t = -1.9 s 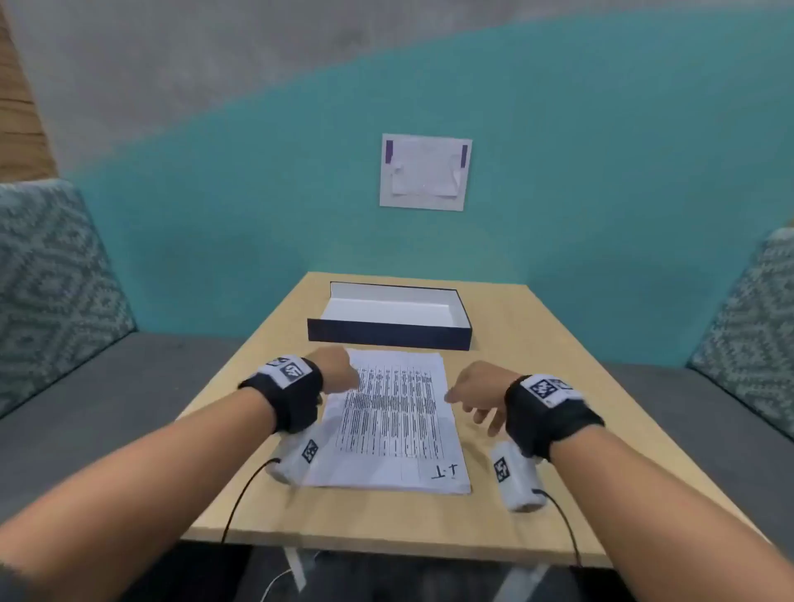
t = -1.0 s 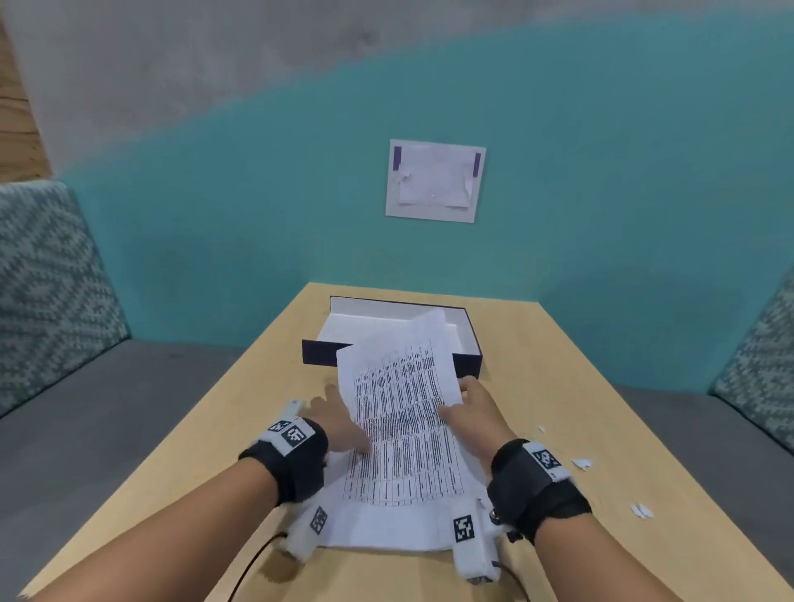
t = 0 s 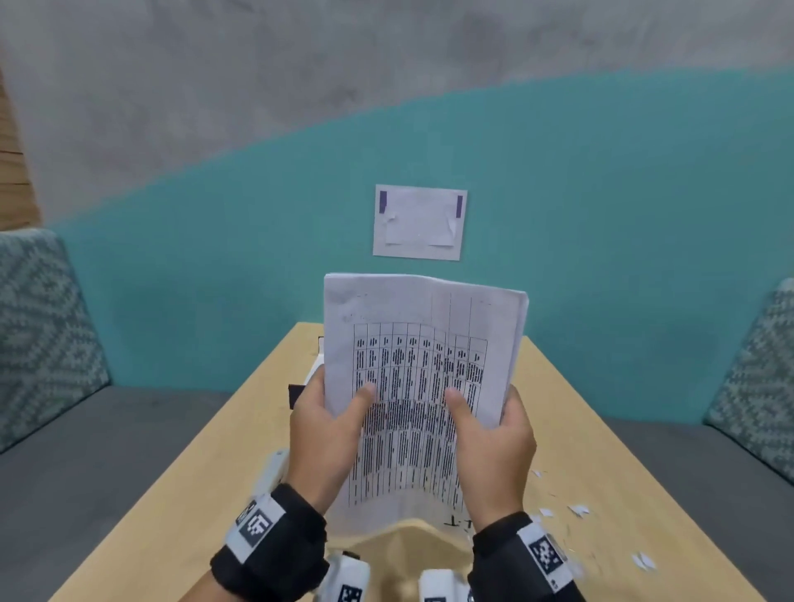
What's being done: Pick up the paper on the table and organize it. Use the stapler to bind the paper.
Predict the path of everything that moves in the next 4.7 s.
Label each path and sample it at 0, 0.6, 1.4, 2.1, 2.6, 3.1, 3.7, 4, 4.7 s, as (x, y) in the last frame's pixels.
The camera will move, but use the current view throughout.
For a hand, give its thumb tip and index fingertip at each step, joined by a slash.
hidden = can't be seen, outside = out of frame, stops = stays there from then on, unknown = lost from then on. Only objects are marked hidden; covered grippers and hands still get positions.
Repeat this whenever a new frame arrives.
stack of printed paper sheets: (416, 400) (409, 409) (240, 309) (251, 337) (358, 382) (372, 385) (381, 402) (382, 404) (387, 412)
light grey stapler: (270, 474) (270, 474) (254, 495) (388, 391) (474, 265) (490, 252) (463, 240) (468, 238) (488, 225)
left hand: (369, 384)/(362, 359) (360, 419)/(355, 381) (183, 327)/(190, 298) (197, 346)/(204, 323) (302, 375)/(316, 361) (318, 378)/(333, 351) (343, 385)/(363, 353) (347, 387)/(367, 356) (354, 393)/(373, 367)
right hand: (457, 388)/(469, 388) (457, 420)/(459, 401) (260, 471)/(288, 493) (374, 390)/(392, 382) (475, 234)/(488, 247) (484, 212)/(499, 223) (455, 185)/(460, 212) (463, 179)/(464, 208) (481, 178)/(493, 204)

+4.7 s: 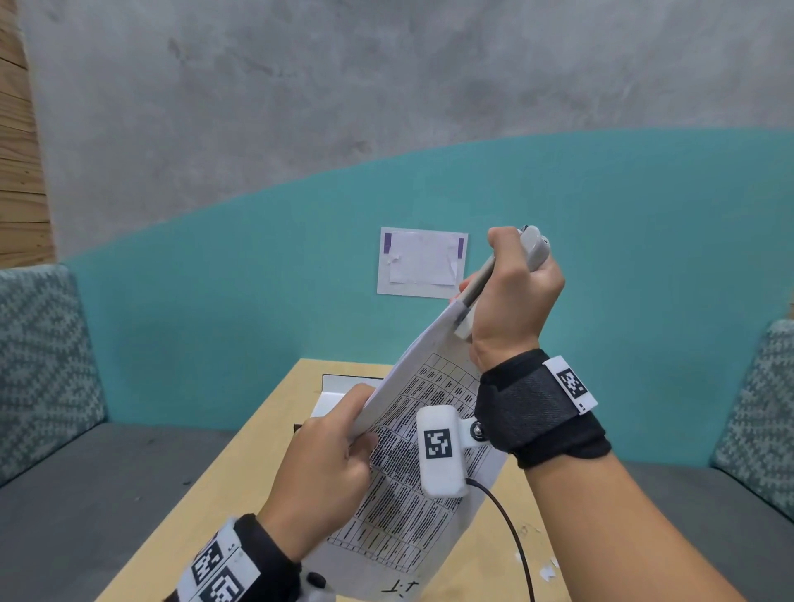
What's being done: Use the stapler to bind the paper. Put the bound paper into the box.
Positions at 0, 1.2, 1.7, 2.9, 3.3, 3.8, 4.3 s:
stack of printed paper sheets: (403, 457) (349, 397) (351, 389) (372, 407) (385, 415) stops
light grey stapler: (499, 279) (439, 575) (438, 594) stops
left hand: (369, 437)/(388, 411) (306, 398)/(312, 371) (312, 391)/(318, 361) (316, 407)/(307, 389) (323, 394)/(327, 391) (315, 395)/(315, 400) (317, 420)/(312, 424)
right hand: (492, 238)/(504, 262) (410, 519)/(438, 528) (411, 540)/(434, 545) (478, 413)/(441, 426) (444, 448)/(438, 426) (452, 424)/(452, 422) (441, 423)/(444, 425)

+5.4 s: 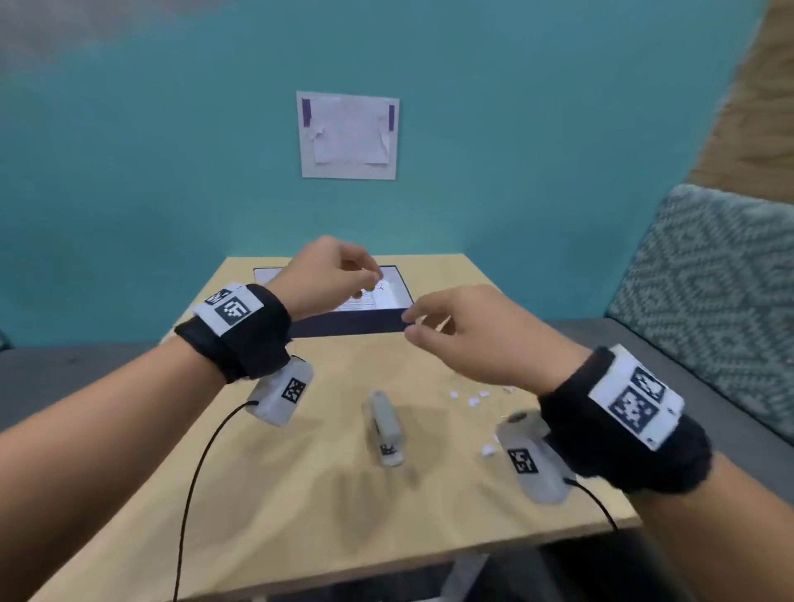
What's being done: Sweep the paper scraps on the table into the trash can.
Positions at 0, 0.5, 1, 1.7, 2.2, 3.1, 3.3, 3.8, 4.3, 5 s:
small white paper scraps: (488, 416) (488, 416) (488, 416) (488, 416) (488, 416) hidden hidden hidden (510, 446) (523, 441)

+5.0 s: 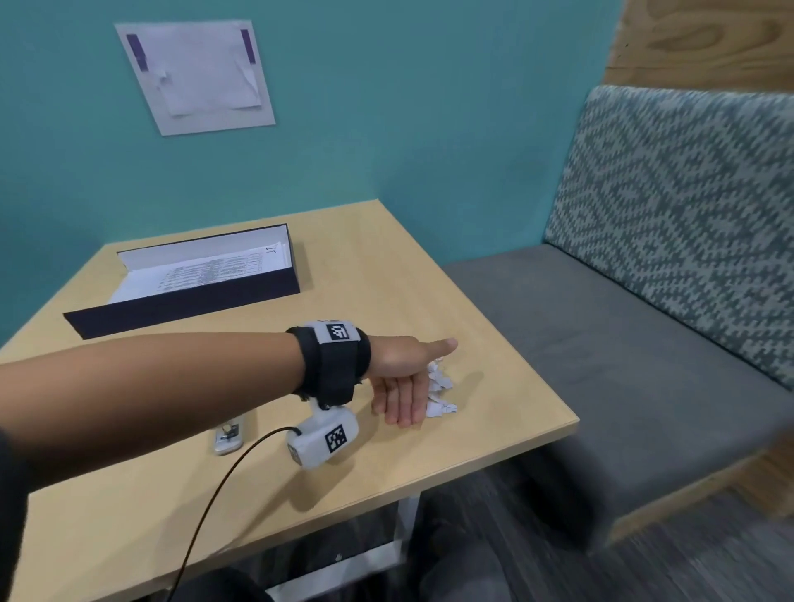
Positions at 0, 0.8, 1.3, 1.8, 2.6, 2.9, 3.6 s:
small white paper scraps: (421, 388) (437, 379) hidden hidden (452, 389) (481, 391) hidden
white plastic trash can: hidden hidden hidden outside (543, 526) (546, 535) (561, 576)

